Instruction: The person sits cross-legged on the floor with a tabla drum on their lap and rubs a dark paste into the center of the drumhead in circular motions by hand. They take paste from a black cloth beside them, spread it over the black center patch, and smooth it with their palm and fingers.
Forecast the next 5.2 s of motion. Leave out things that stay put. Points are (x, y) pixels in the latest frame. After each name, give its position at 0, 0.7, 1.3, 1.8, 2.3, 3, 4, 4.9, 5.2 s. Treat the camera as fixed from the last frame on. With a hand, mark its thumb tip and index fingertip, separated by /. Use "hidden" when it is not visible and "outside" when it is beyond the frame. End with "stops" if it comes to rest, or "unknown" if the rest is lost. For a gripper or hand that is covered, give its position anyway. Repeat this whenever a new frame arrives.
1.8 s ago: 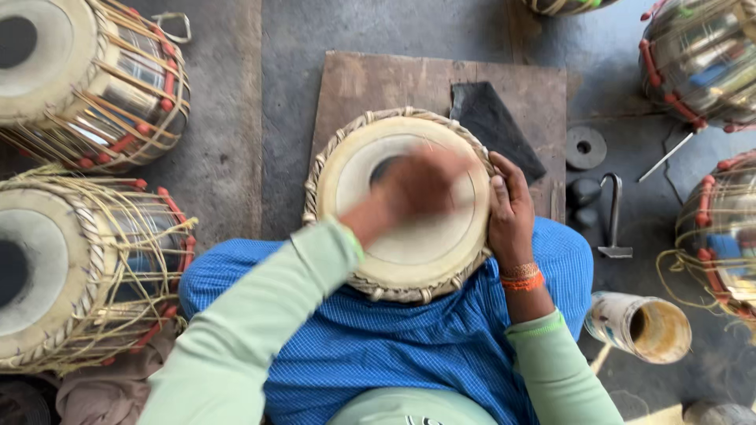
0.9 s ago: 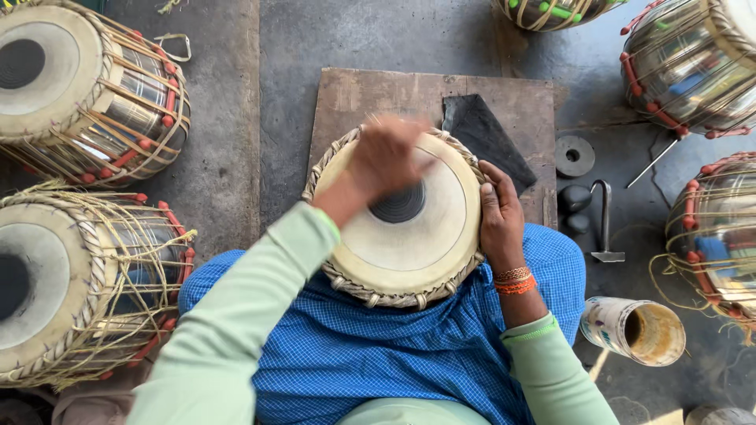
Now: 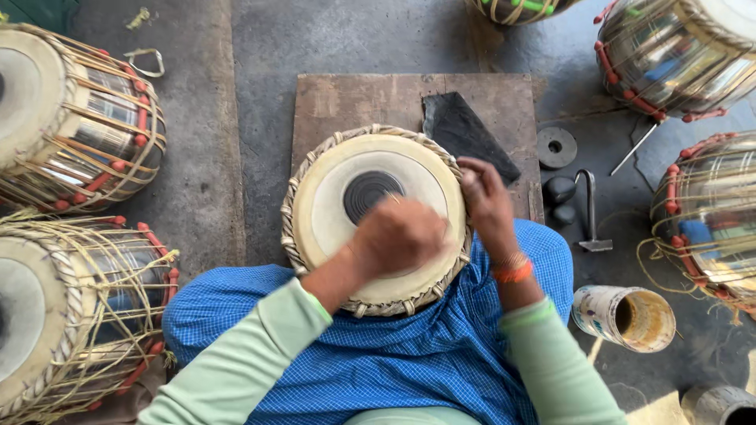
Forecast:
tabla drum with cream head and braided rim: (377, 220) (379, 219) (379, 219) (379, 219) (379, 219) (379, 219) (407, 226) (399, 209) (414, 218)
smooth black polishing stone: hidden hidden hidden hidden hidden (384, 370) (374, 356) stops
black cloth: (467, 136) (459, 134) (484, 135) (483, 129) stops
left hand: (433, 224)/(415, 224) (411, 224)/(398, 231) (388, 168)/(381, 187) (424, 401)/(410, 395) (420, 387)/(417, 379) (378, 388)/(386, 366) (370, 155)/(374, 131) (364, 155)/(329, 115) (385, 183)/(374, 125)
right hand: (467, 171)/(461, 159) (470, 166)/(479, 160) (490, 156)/(477, 129) (497, 157)/(478, 134) (496, 152)/(481, 137) (520, 138)/(509, 126) (417, 239)/(402, 204) (421, 209)/(446, 149) (423, 255)/(415, 206)

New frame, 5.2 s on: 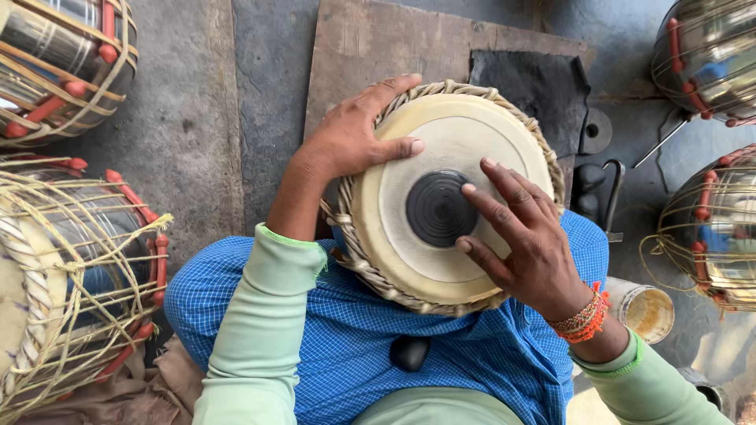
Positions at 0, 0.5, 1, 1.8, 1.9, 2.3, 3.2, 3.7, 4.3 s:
tabla drum with cream head and braided rim: (449, 197) (448, 197) (448, 195) (447, 192) (447, 191) (445, 188) (441, 191) (430, 194) (432, 196)
left hand: (425, 154)/(414, 78) (429, 154)/(416, 78) (432, 148)/(416, 79) (428, 142)/(409, 70) (430, 141)/(409, 68) (402, 130)/(341, 75) (422, 137)/(372, 86) (410, 146)/(396, 70) (398, 141)/(354, 98)
right hand: (465, 245)/(469, 192) (449, 262)/(443, 210) (446, 258)/(443, 208) (453, 263)/(451, 213) (451, 263)/(448, 214) (468, 260)/(475, 211) (464, 250)/(471, 204) (459, 250)/(460, 202) (469, 234)/(479, 187)

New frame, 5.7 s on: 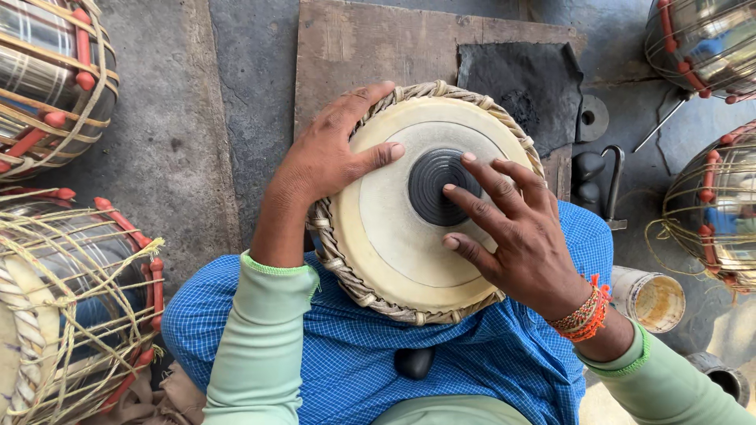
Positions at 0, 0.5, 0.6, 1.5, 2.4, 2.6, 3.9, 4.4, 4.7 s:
left hand: (401, 154)/(384, 86) (408, 152)/(379, 95) (402, 146)/(355, 100) (414, 144)/(387, 84) (413, 145)/(400, 84) (409, 138)/(375, 88) (395, 142)/(344, 94) (408, 148)/(394, 87) (408, 148)/(393, 88)
right hand: (447, 242)/(448, 190) (449, 234)/(447, 184) (453, 226)/(455, 176) (443, 235)/(440, 184) (436, 248)/(435, 193) (437, 244)/(436, 191) (454, 257)/(454, 203) (439, 273)/(432, 222) (441, 276)/(436, 223)

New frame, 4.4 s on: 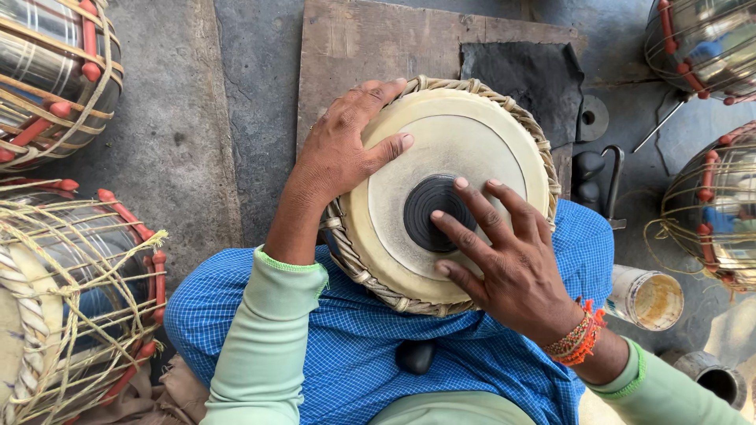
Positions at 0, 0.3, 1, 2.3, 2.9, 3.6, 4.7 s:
left hand: (411, 144)/(398, 83) (411, 143)/(397, 83) (407, 150)/(383, 77) (401, 144)/(384, 75) (397, 140)/(355, 56) (407, 151)/(387, 86) (399, 142)/(380, 80)
right hand: (442, 268)/(435, 216) (443, 271)/(439, 218) (452, 270)/(447, 219) (459, 255)/(465, 205) (470, 252)/(476, 202) (451, 260)/(459, 207) (447, 244)/(452, 186)

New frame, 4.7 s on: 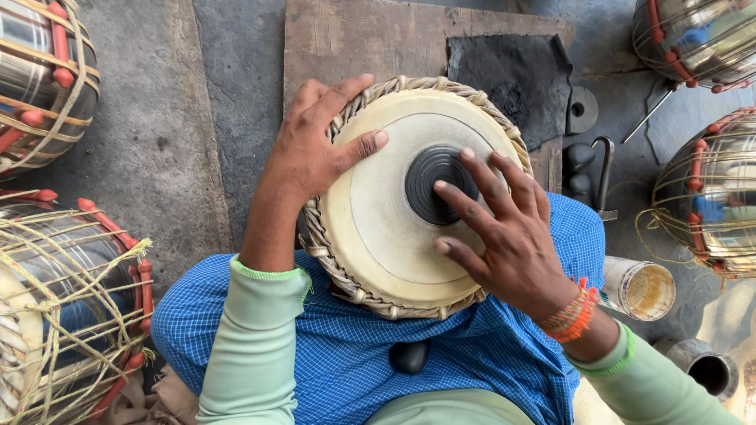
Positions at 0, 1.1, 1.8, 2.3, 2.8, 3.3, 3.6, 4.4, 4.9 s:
tabla drum with cream head and braided rim: (417, 197) (422, 197) (424, 198) (431, 196) stops
left hand: (387, 141)/(365, 78) (396, 139)/(380, 84) (402, 140)/(386, 79) (391, 122)/(339, 95) (404, 132)/(388, 74) (385, 127)/(341, 116) (409, 138)/(392, 73) (390, 135)/(346, 71) (408, 136)/(389, 74)
right hand: (438, 243)/(441, 185) (436, 233)/(440, 177) (432, 232)/(434, 177) (433, 232)/(436, 174) (429, 242)/(427, 184) (436, 245)/(437, 182) (437, 272)/(430, 210) (441, 275)/(440, 210) (434, 274)/(433, 212)

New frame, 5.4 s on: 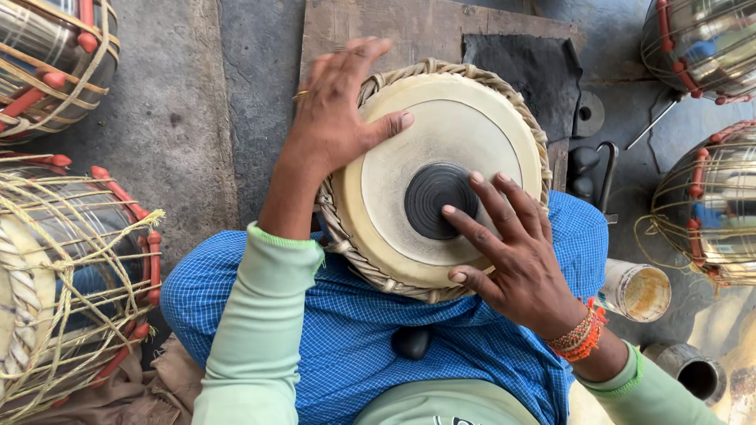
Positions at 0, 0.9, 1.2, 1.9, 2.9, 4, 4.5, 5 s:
tabla drum with cream head and braided rim: (435, 181) (431, 181) (429, 181) (426, 179) (425, 182) (424, 185) stops
left hand: (413, 122)/(384, 43) (409, 126)/(375, 43) (408, 127)/(391, 59) (399, 124)/(377, 59) (399, 122)/(388, 58) (395, 127)/(381, 64) (394, 129)/(381, 65) (393, 131)/(377, 68)
right hand: (450, 273)/(447, 212) (451, 273)/(451, 211) (449, 254)/(453, 197) (437, 258)/(447, 198) (444, 255)/(459, 195) (460, 238)/(459, 188) (450, 243)/(454, 191) (446, 251)/(455, 202)

